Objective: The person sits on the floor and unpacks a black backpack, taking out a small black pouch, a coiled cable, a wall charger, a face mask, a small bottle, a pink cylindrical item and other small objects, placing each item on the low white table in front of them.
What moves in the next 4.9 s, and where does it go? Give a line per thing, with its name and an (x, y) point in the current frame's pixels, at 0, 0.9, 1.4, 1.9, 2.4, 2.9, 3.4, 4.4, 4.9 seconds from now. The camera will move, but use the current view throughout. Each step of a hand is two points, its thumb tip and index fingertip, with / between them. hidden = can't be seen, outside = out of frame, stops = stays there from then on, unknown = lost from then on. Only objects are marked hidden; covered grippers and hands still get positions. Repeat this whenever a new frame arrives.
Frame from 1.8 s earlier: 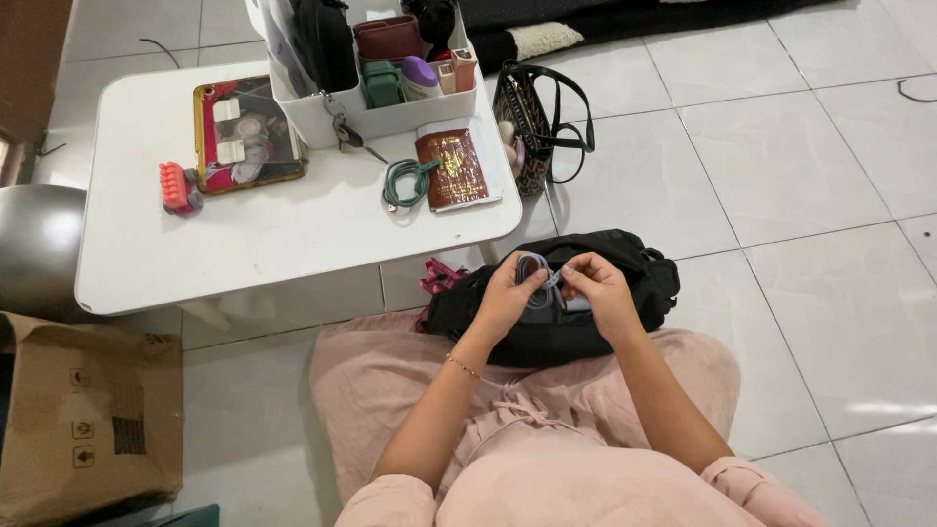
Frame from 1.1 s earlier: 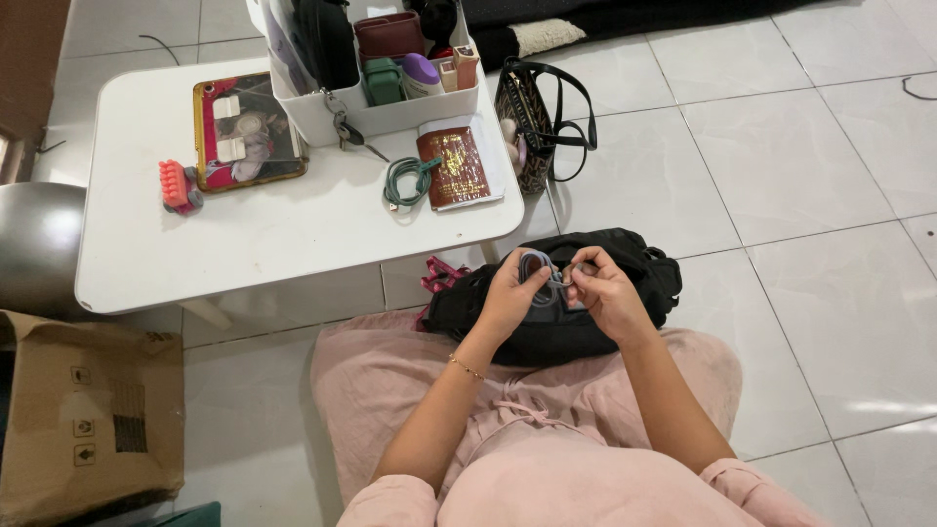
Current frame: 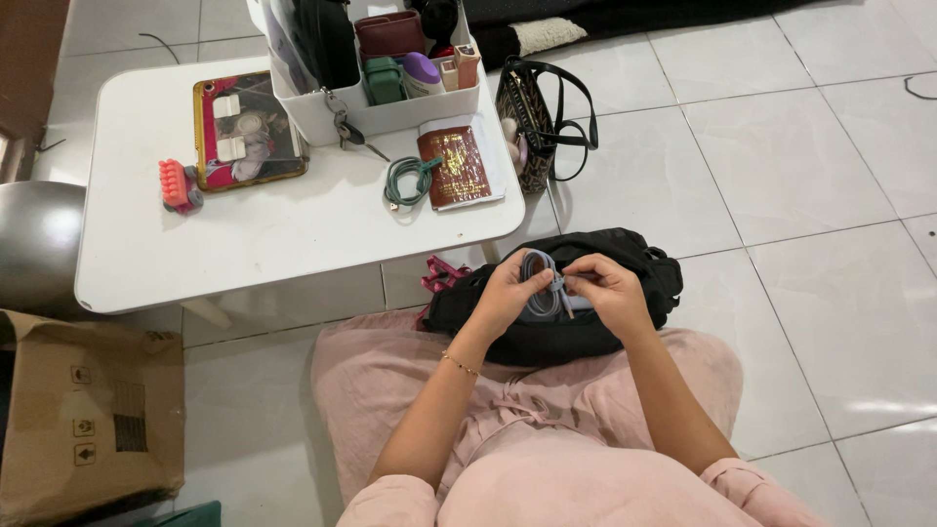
coiled gray-blue cable: (543, 283) (544, 283) (545, 289) (532, 265) (464, 224) (413, 159) (399, 151) (394, 158) (394, 158)
white wall charger: (578, 303) (578, 303) (578, 303) (578, 303) (578, 303) (578, 303) (578, 303) (564, 284) (557, 274)
left hand: (550, 272)/(548, 268) (557, 289)/(550, 267) (559, 298)/(560, 273) (547, 266)/(535, 241) (456, 223)/(452, 199) (410, 162)/(398, 136) (423, 176)/(397, 147) (557, 356)/(553, 349) (558, 297)/(544, 255)
right hand: (570, 280)/(568, 271) (567, 280)/(563, 271) (567, 285)/(565, 274) (563, 274)/(549, 256) (528, 276)/(515, 256) (558, 259)/(548, 255) (584, 254)/(576, 251) (555, 314)/(556, 288) (552, 274)/(549, 271)

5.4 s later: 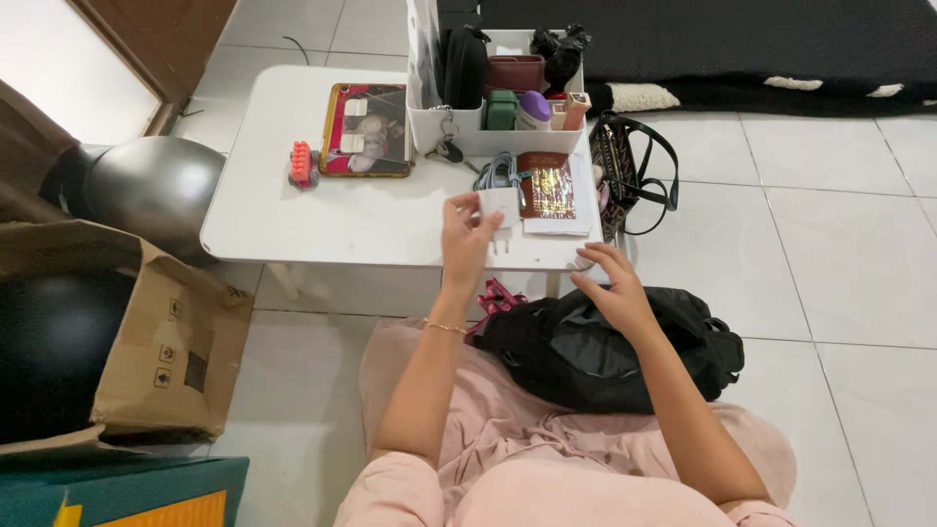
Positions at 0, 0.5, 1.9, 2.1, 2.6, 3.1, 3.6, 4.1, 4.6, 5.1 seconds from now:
black fabric bag: (609, 348) (609, 348) (609, 348) (622, 325) (602, 320) (615, 320) (612, 318) (626, 311) (635, 334) (635, 334)
white wall charger: (499, 209) (457, 182) (478, 173) stops
left hand: (497, 215)/(481, 202) (453, 176)/(440, 171) (606, 241)/(603, 235) (639, 323)/(636, 323) (615, 342)/(600, 344) (614, 329)/(611, 323) (609, 290)/(605, 278) (613, 303)/(615, 294) (632, 308)/(618, 290) (619, 306)/(627, 295)
right hand: (577, 279)/(581, 253) (562, 288)/(561, 250) (600, 297)/(597, 272) (630, 337)/(632, 326) (631, 352)/(640, 343) (678, 325)/(682, 318) (644, 330)/(648, 294) (621, 337)/(622, 305) (626, 321)/(630, 295) (664, 299)/(658, 294)

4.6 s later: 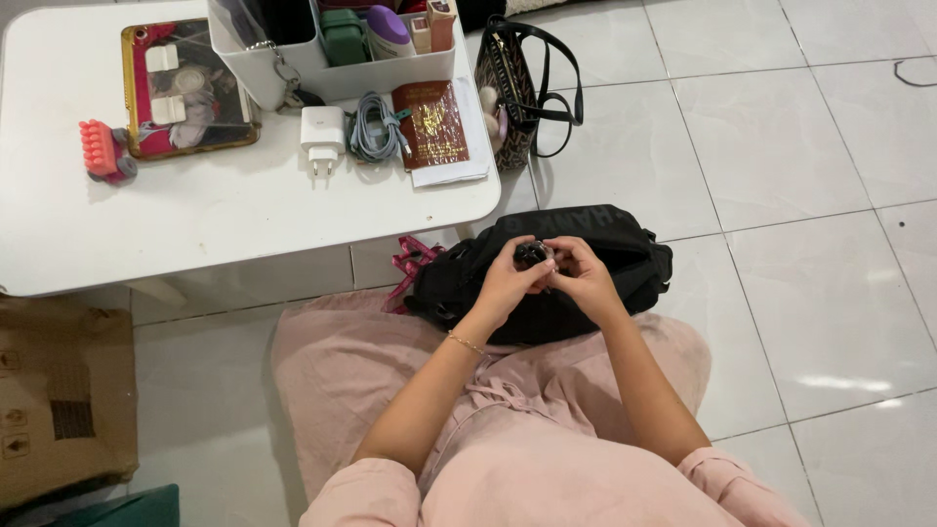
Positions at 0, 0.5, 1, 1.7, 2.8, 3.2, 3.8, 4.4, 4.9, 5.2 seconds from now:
keys with figurine keychain: (533, 256) (549, 262) (563, 259) (448, 228) outside outside (219, 10) (272, 88) (275, 52) (278, 58)
left hand: (549, 262)/(536, 240) (536, 261)/(545, 246) (553, 270)/(558, 247) (434, 229)/(436, 216) outside outside (227, 1)/outside (273, 58)/(246, 49) (265, 22)/(253, 33) (267, 35)/(256, 40)
right hand: (546, 275)/(548, 246) (581, 248)/(576, 241) (588, 241)/(585, 236) (470, 199)/(473, 189) (452, 244)/(448, 220) (451, 248)/(447, 228) stops

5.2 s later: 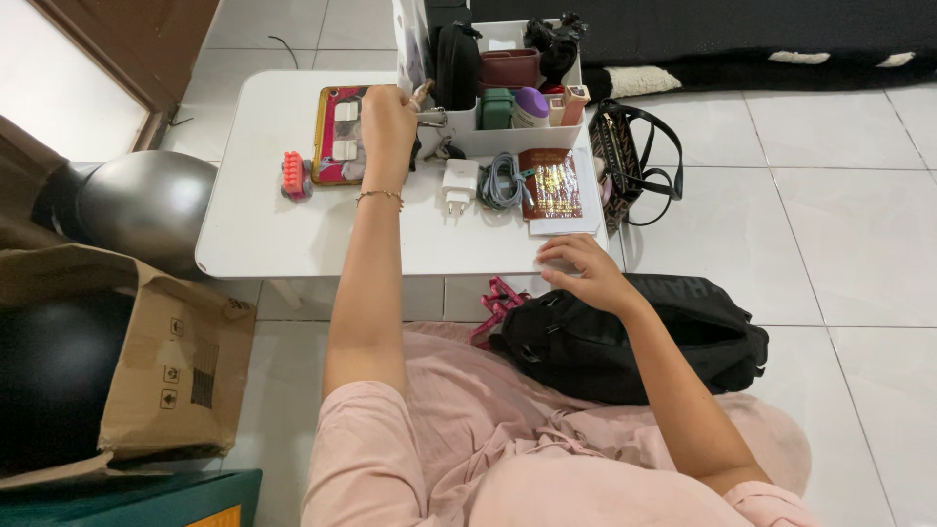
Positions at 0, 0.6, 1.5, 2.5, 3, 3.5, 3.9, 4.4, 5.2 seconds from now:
black fabric bag: (634, 338) (634, 338) (634, 338) (634, 338) (634, 338) (621, 311) (624, 325) (613, 313) (613, 319)
keys with figurine keychain: (420, 120) (416, 133) (421, 139) (422, 132) (404, 133) stops
left hand: (415, 103)/(407, 107) (407, 119)/(409, 105) (415, 108)/(420, 104) (426, 150)/(411, 134) (529, 219)/(521, 198) (594, 362)/(586, 350) (602, 402)/(592, 395) (569, 335)/(578, 320) (556, 356)/(562, 319)
right hand: (543, 276)/(539, 262) (542, 279)/(538, 264) (544, 278)/(542, 265) (543, 282)/(539, 266) (620, 258)/(623, 254) (660, 362)/(655, 362) (652, 367)/(657, 343) (635, 360)/(631, 340) (584, 370)/(588, 344)

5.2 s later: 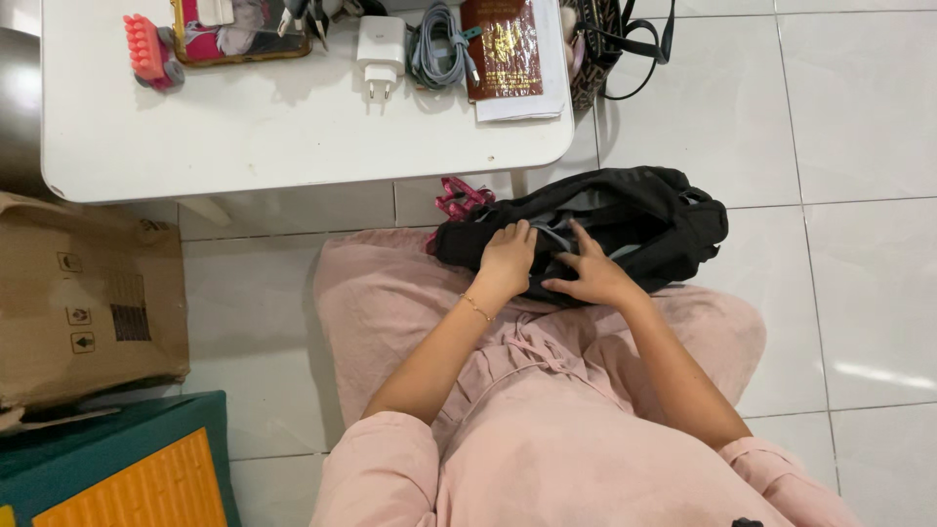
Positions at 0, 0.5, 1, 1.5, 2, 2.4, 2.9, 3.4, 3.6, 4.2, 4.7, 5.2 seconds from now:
black fabric bag: (583, 234) (586, 242) (578, 258) stops
black face mask: hidden hidden (562, 233) (551, 206) (459, 102) (438, 104) (437, 111) (461, 158) (485, 149) (395, 99) (307, 92) (306, 104)
small blue and silver packet: hidden hidden (592, 240) (583, 230) (533, 114) outside outside stops
left hand: (520, 273)/(528, 233) (519, 300)/(537, 243) (571, 252)/(565, 216) (566, 228)/(567, 207) (448, 109)/(432, 86) (428, 104)/(425, 83) (426, 109)/(428, 93) (450, 148)/(452, 140) (433, 153)/(434, 144) (387, 132)/(376, 97) (343, 133)/(343, 94) (425, 144)/(416, 102)
right hand: (548, 289)/(555, 260) (559, 290)/(557, 267) (602, 230)/(606, 227) (589, 234)/(585, 214) (567, 119)/(565, 114) outside outside (478, 155)/(471, 137) (523, 147)/(523, 134) (540, 175)/(535, 151) (547, 159)/(542, 147) (577, 172)/(570, 156)

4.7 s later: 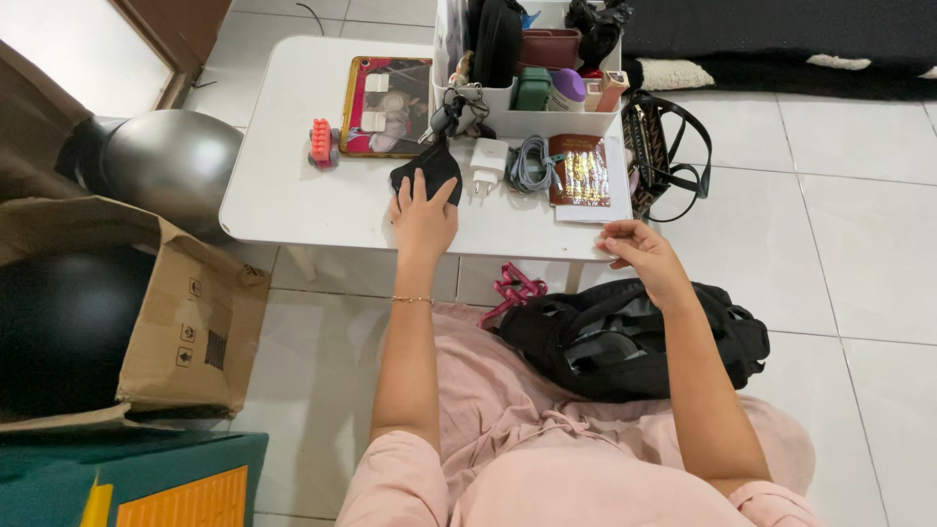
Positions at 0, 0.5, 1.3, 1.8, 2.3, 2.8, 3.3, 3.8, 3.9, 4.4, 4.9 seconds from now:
black fabric bag: (632, 341) (632, 341) (636, 310) (634, 313) (628, 314) (631, 313) (636, 327) stops
small black earbud case: hidden hidden hidden hidden hidden (594, 341) (626, 316) (570, 218) (530, 166) (529, 81) (600, 85)
left hand: (449, 207)/(454, 180) (522, 216)/(523, 186) (576, 319)/(592, 301) (572, 337)/(587, 314) (569, 339)/(584, 316) (577, 352)/(590, 327) (626, 332)/(623, 291) (570, 232)/(554, 201) (532, 184)/(512, 152) (532, 86)/(520, 54) (598, 88)/(595, 64)
right hand: (612, 239)/(607, 231) (637, 252)/(630, 239) (639, 340)/(621, 317) (630, 355)/(618, 358) (588, 361)/(573, 342) (597, 350)/(594, 334) (640, 314)/(631, 301) (599, 258)/(603, 238) (597, 241)/(604, 221) (592, 243)/(597, 221) (592, 248)/(599, 222)

